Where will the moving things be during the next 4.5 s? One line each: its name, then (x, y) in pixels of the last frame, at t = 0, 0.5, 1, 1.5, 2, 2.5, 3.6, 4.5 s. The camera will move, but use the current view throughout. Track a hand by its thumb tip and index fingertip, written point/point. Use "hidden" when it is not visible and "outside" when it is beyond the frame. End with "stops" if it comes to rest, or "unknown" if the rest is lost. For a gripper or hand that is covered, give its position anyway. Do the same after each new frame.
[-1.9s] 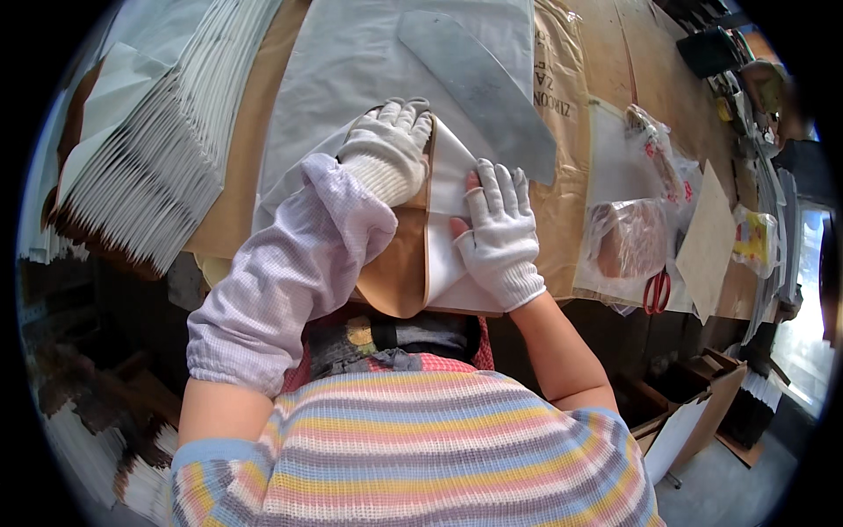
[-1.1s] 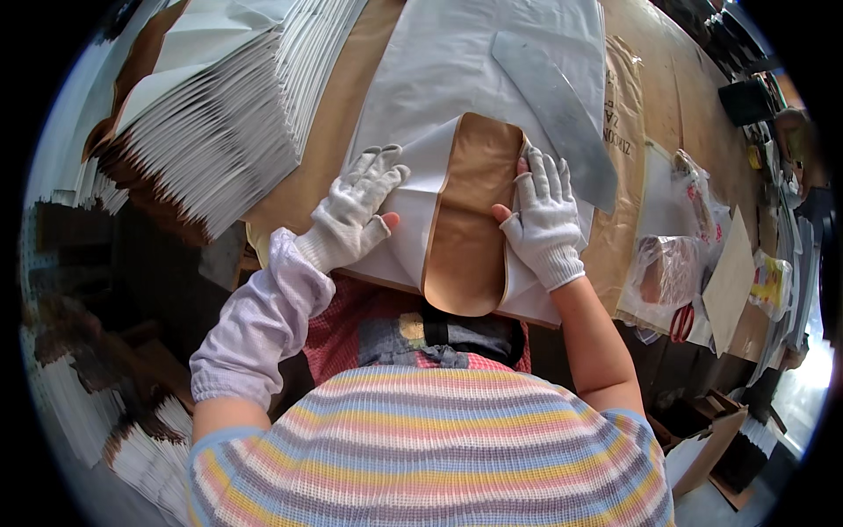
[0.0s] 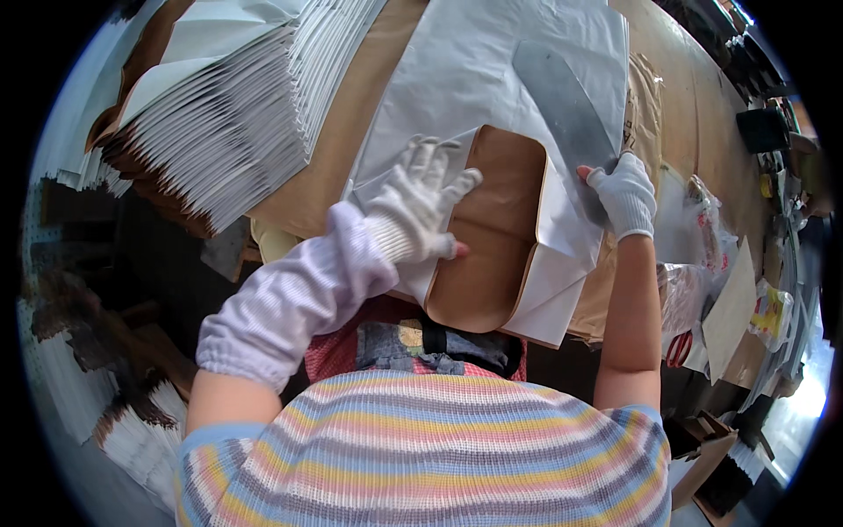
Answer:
flat gray metal template plate: (573, 121) (483, 232) (470, 221) (467, 223) (478, 222) (472, 221) (475, 216) (573, 129)
white paper sack with brown lining: (501, 121) (502, 117) (498, 114) (493, 121) (513, 120) (508, 130) (507, 107) (491, 88)
left hand: (458, 247)/(474, 172) (386, 242)/(349, 173) (410, 261)/(415, 212) (409, 259)/(413, 210) (390, 255)/(418, 218) (395, 261)/(420, 219) (430, 224)/(456, 190) (351, 181)/(353, 176)
right hand: (591, 165)/(622, 168) (570, 232)/(567, 231) (563, 214)/(557, 211) (560, 212)/(558, 210) (479, 261)/(497, 207) (487, 261)/(500, 215) (521, 250)/(525, 218) (594, 206)/(607, 188)

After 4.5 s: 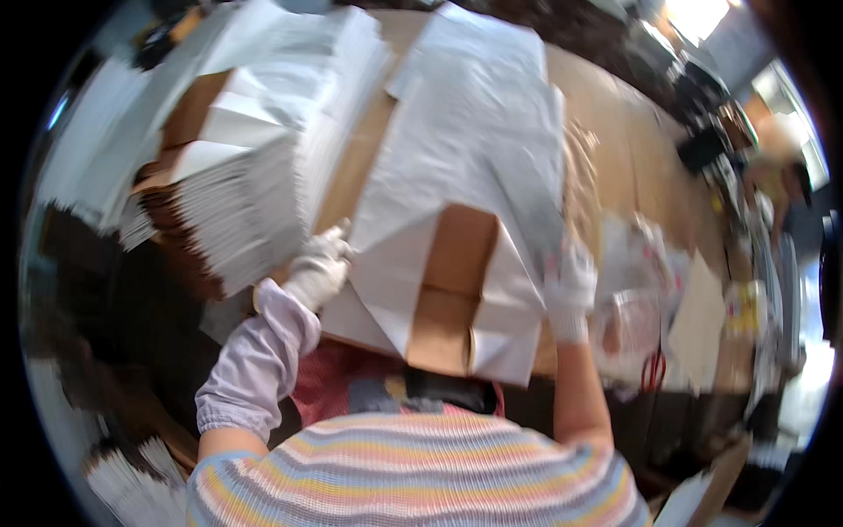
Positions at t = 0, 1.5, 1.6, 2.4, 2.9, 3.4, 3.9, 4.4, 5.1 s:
white paper sack with brown lining: (461, 184) (305, 76) stops
white paper sack with brown lining: (349, 323) (474, 204) (474, 206) (473, 193) (475, 193) (474, 193) (473, 192) (473, 193) (471, 205)
left hand: (350, 262)/(352, 258) (379, 267)/(389, 243) (371, 263)/(382, 246) (364, 239)/(355, 244) (364, 236)/(355, 239) (435, 276)/(457, 229) (426, 244)/(427, 188) (414, 271)/(429, 212) (425, 358)/(433, 345)
right hand: (550, 272)/(559, 255) (549, 308)/(553, 299) (554, 303)/(560, 292) (542, 298)/(545, 299) (540, 296)/(553, 271) (439, 276)/(450, 233) (517, 303)/(545, 262) (465, 307)/(486, 267) (579, 332)/(545, 293)

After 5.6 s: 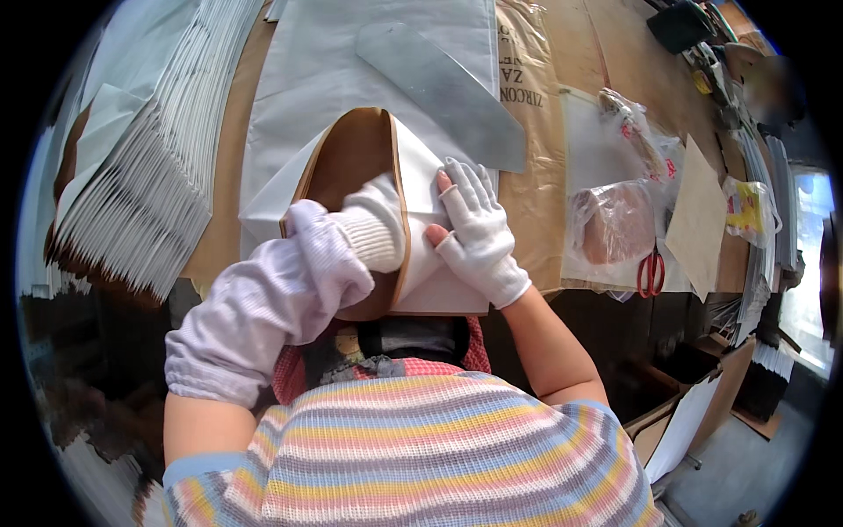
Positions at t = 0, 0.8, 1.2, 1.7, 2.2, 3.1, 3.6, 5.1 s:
flat gray metal template plate: (445, 92) (445, 92) (445, 92) (448, 84) (381, 219) (358, 213) stops
white paper sack with brown lining: (379, 105) (349, 116) (353, 113) (357, 109) (352, 105) (359, 112) (362, 104) (361, 92)
left hand: (408, 220)/(413, 183) (262, 231)/(274, 185) (310, 243)/(299, 186) (358, 235)/(346, 162) (292, 255)/(248, 204) (296, 264)/(294, 222) (309, 265)/(314, 234) (280, 221)/(262, 195)
right hand: (434, 229)/(448, 173) (397, 209)/(413, 153) (402, 204)/(416, 149) (475, 118)/(512, 98) (459, 193)/(460, 188) (389, 226)/(385, 185) (433, 227)/(416, 212) (441, 192)/(453, 172)

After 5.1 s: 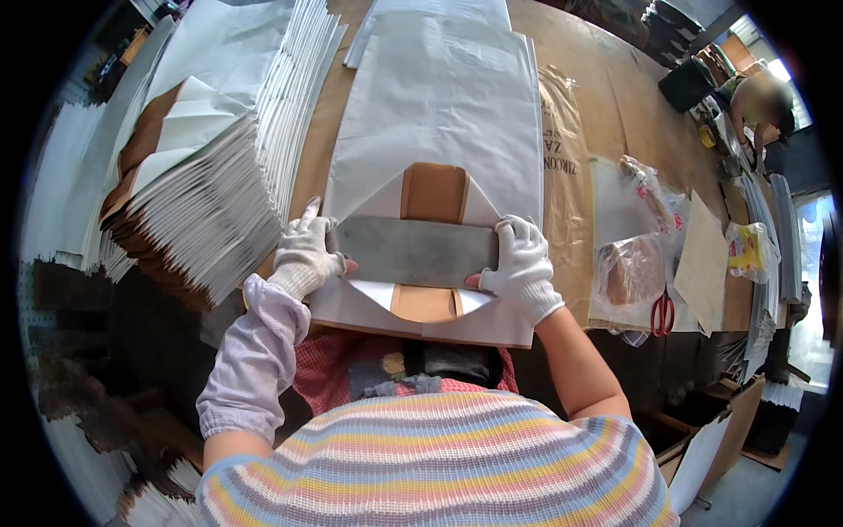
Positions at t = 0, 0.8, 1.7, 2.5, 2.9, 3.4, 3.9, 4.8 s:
flat gray metal template plate: (419, 252) (542, 161) stops
white paper sack with brown lining: (435, 152) (249, 57) (214, 72) stops
white paper sack with brown lining: (421, 335) (421, 335) (433, 168) (435, 157) (433, 149) (435, 143) (438, 148) (438, 140)
left hand: (344, 255)/(328, 229) (160, 77)/(169, 64) (284, 249)/(282, 216) (323, 237)/(329, 217) (317, 239)/(319, 242) (338, 209)/(328, 219) (346, 209)/(332, 204) (409, 190)/(396, 150)
right hand: (492, 245)/(504, 228) (420, 154)/(412, 137) (514, 273)/(539, 248) (525, 275)/(529, 270) (534, 250)/(535, 247) (539, 248)/(548, 234) (472, 242)/(483, 197) (515, 265)/(534, 231)

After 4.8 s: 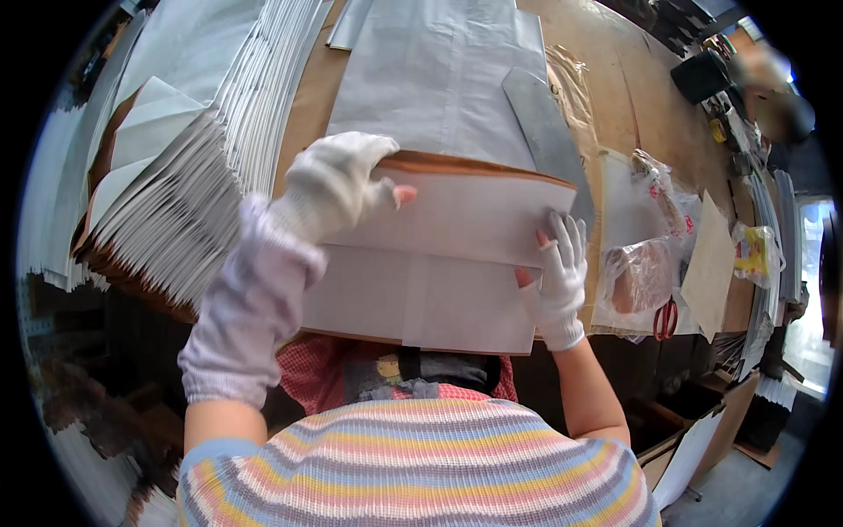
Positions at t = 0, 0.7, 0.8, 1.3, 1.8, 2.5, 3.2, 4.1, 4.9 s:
white paper sack with brown lining: (435, 129) (442, 151) (457, 156) (450, 152) (439, 157) (427, 164) (418, 160) (414, 153) (419, 151)
left hand: (401, 189)/(386, 142) (386, 169)/(406, 125) (378, 233)/(400, 195) (492, 300)/(506, 268) (449, 206)/(446, 164) (343, 259)/(337, 204) (309, 246)/(308, 215) (367, 263)/(359, 209) (423, 243)/(418, 178)
right hand: (517, 267)/(539, 232) (460, 346)/(465, 314) (573, 314)/(554, 254) (569, 263)/(536, 223) (480, 267)/(497, 224) (457, 252)/(475, 207) (400, 275)/(391, 264) (411, 190)/(416, 163) (571, 169)/(579, 162)

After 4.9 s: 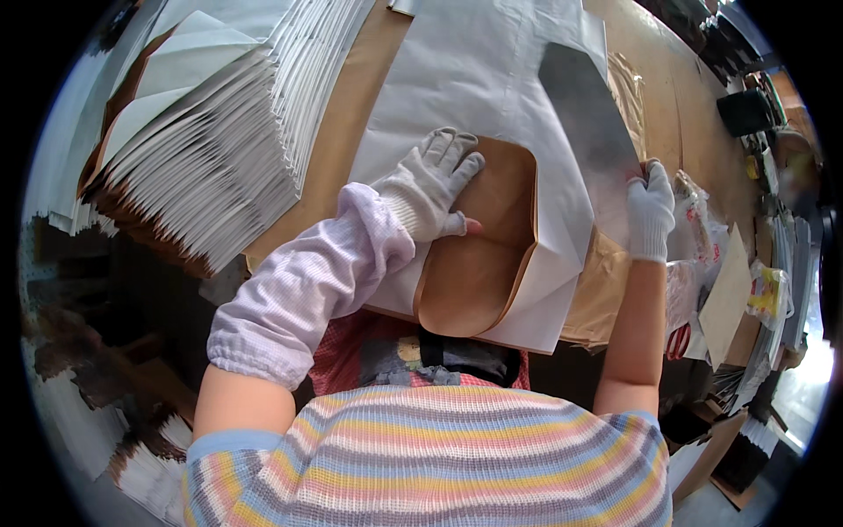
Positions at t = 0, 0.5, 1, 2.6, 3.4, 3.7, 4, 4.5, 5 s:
flat gray metal template plate: (593, 138) (454, 233) (448, 238) (486, 219) (509, 249) (493, 215) (582, 143) stops
white paper sack with brown lining: (481, 129) (489, 123) (497, 130) (495, 116) (497, 115) (494, 112) (478, 101) outside outside
left hand: (466, 223)/(471, 156) (378, 254)/(378, 207) (390, 264)/(400, 222) (424, 190)/(414, 140) (431, 209)/(435, 164) (360, 203)/(354, 186) (343, 196)/(349, 184) unknown
right hand: (621, 177)/(629, 172) (535, 220)/(541, 217) (530, 222)/(529, 212) (520, 230)/(556, 210) (532, 249)/(544, 216) (549, 210)/(571, 204) (555, 250)/(559, 229) outside (446, 239)/(451, 208)

